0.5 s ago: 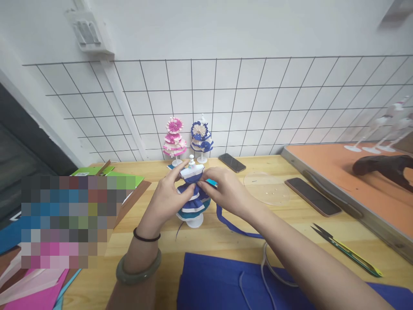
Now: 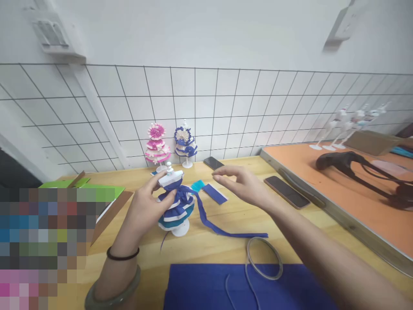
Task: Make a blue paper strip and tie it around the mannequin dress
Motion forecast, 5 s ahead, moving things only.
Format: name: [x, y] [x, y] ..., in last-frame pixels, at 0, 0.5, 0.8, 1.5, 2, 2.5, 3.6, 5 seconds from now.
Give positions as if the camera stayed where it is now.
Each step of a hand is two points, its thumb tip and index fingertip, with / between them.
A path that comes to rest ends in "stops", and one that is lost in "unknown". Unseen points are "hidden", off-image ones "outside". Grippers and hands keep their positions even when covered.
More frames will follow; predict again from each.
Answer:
small mannequin in blue, white and teal paper dress: [175, 202] [177, 203] [176, 202] [178, 204] [178, 204] [175, 205] [174, 205] [174, 221]
long blue paper strip: [212, 226] [212, 226] [212, 226] [212, 226] [212, 226] [208, 232] [203, 235] [202, 257]
yellow and black thread snips: [315, 238] [315, 238] [303, 230] [265, 224] [218, 188] [202, 193] [192, 194] [211, 186]
left hand: [175, 190]/[172, 173] [177, 190]/[174, 176] [176, 190]/[173, 176] [175, 192]/[173, 171] [180, 192]/[181, 176] [176, 192]/[179, 178] [176, 192]/[179, 179] [180, 194]/[184, 181]
right hand: [217, 178]/[213, 180] [272, 243]/[267, 250] [309, 237]/[297, 234] [270, 217]/[260, 218] [213, 198]/[211, 190] [184, 203]/[189, 197] [182, 201]/[184, 205] [195, 191]/[199, 191]

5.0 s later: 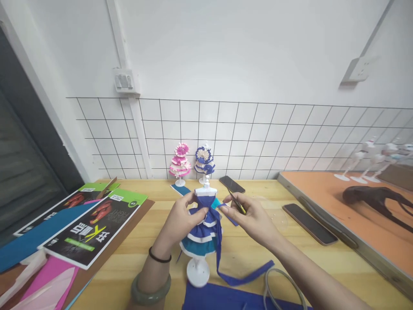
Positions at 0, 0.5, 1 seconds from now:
long blue paper strip: [221, 274] [228, 279] [215, 274]
yellow and black thread snips: [238, 204] [228, 211] [242, 211]
left hand: [207, 208]/[211, 197] [215, 213]/[218, 199] [207, 211]/[210, 190]
right hand: [222, 207]/[224, 207] [219, 211]/[224, 207] [230, 213]/[235, 221]

